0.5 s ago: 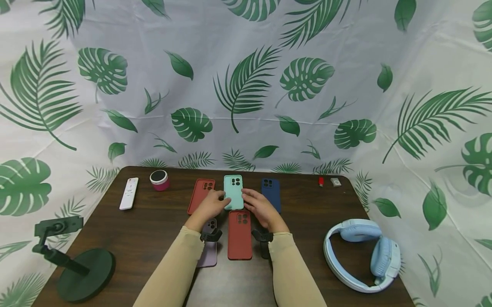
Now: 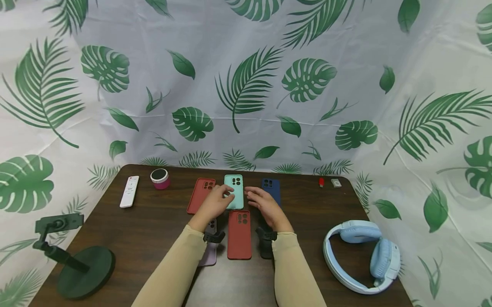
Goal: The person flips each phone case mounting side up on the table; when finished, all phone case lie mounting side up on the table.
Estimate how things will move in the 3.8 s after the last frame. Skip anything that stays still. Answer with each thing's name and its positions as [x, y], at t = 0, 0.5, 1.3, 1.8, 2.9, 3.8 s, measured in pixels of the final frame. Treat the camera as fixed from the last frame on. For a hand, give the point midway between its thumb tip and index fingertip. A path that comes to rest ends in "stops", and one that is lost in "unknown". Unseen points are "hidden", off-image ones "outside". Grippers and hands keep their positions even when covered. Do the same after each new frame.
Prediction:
navy blue phone case: [272, 193] [272, 193] [272, 195] [271, 196] [271, 194] [263, 185]
left hand: [237, 193] [260, 194] [267, 194] [268, 196] [268, 197] [266, 193]
right hand: [250, 190] [275, 185] [285, 191] [284, 191] [284, 190] [268, 192]

